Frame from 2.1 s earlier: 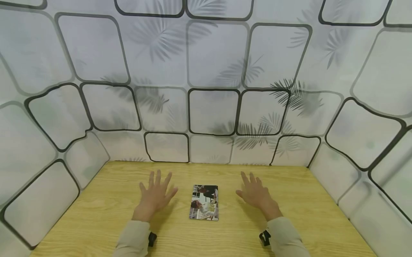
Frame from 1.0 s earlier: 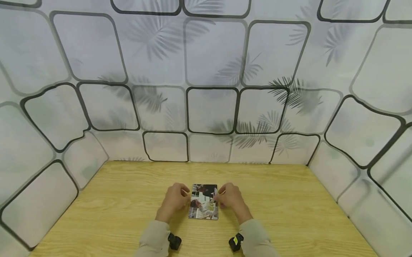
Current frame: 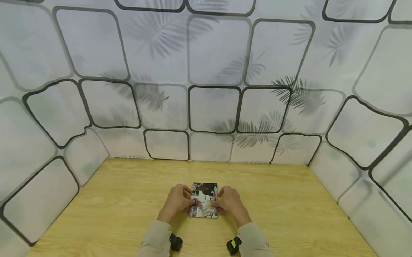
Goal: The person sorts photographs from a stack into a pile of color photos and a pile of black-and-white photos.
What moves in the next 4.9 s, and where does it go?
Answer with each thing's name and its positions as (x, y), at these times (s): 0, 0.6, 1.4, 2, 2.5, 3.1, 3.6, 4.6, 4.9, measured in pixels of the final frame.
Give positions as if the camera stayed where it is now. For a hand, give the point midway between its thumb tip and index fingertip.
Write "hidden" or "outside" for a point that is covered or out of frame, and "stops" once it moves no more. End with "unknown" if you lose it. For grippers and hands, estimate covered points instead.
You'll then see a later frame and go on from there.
color photo of people in white and dark clothes: (204, 200) (205, 200) (207, 197) (204, 192) (200, 189) (179, 184) (164, 187) (155, 192) (154, 192)
left hand: (193, 198) (194, 199) (193, 194) (192, 192) (188, 191) (168, 185) (152, 188) (144, 192) (143, 192)
right hand: (215, 200) (217, 200) (217, 198) (215, 195) (210, 192) (192, 183) (177, 185) (170, 191) (167, 196)

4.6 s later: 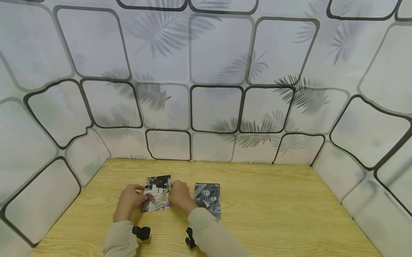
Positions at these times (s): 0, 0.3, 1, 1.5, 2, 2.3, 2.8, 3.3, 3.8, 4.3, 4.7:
left hand: (145, 193) (144, 193) (144, 194) (144, 194) (145, 192) (150, 189) (160, 186) (171, 186) (181, 187) (192, 192) (193, 194)
right hand: (171, 191) (169, 196) (169, 201) (168, 201) (172, 198) (172, 192) (176, 191) (185, 189) (197, 187) (208, 189) (214, 193)

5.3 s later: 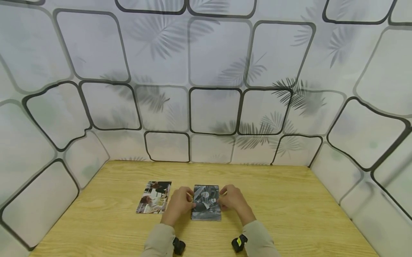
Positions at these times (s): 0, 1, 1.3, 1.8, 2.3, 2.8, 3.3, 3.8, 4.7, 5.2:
dark black-and-white photo of two people: (206, 202) (209, 200) (210, 198) (212, 195) (216, 192) (230, 189) (241, 190) (251, 191) (258, 195) (261, 196)
left hand: (195, 199) (196, 197) (195, 196) (197, 196) (202, 192) (213, 188) (224, 188) (234, 188) (242, 192) (244, 196)
right hand: (218, 198) (220, 197) (221, 195) (223, 192) (225, 190) (237, 187) (247, 187) (257, 189) (265, 193) (268, 195)

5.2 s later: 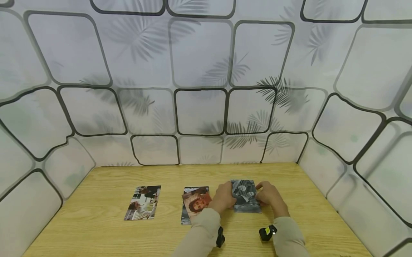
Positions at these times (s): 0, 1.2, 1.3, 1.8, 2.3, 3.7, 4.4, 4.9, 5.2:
reddish color portrait photo: (199, 204) (199, 204) (199, 204) (199, 204) (199, 204) (195, 204) (189, 202) (179, 203) (174, 203)
left hand: (234, 195) (226, 191) (224, 191) (209, 195) (197, 199) (187, 198) (181, 197) (174, 197) (169, 197)
right hand: (257, 193) (249, 189) (247, 189) (231, 193) (219, 198) (208, 198) (202, 195) (195, 197) (190, 195)

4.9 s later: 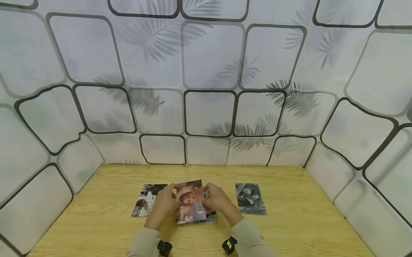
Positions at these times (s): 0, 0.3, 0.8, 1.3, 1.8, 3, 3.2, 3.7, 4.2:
reddish color portrait photo: (191, 201) (186, 202) (172, 203) (164, 204) (157, 199) (149, 200) stops
left hand: (180, 196) (176, 196) (166, 194) (159, 195) (151, 193) (142, 194) stops
right hand: (201, 197) (197, 195) (186, 194) (179, 195) (172, 192) unknown

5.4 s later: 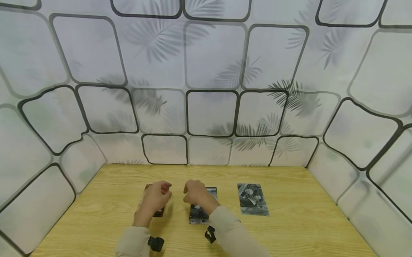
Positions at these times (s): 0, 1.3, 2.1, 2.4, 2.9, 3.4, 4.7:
lighter black-and-white group photo: (200, 211) (200, 211) (200, 211) (205, 205) (207, 203) (206, 201) (219, 196)
left hand: (172, 189) (193, 203) (197, 206) (198, 206) (196, 201) (196, 198) (207, 191)
right hand: (185, 196) (214, 203) (214, 202) (215, 200) (217, 200) (216, 201) (225, 189)

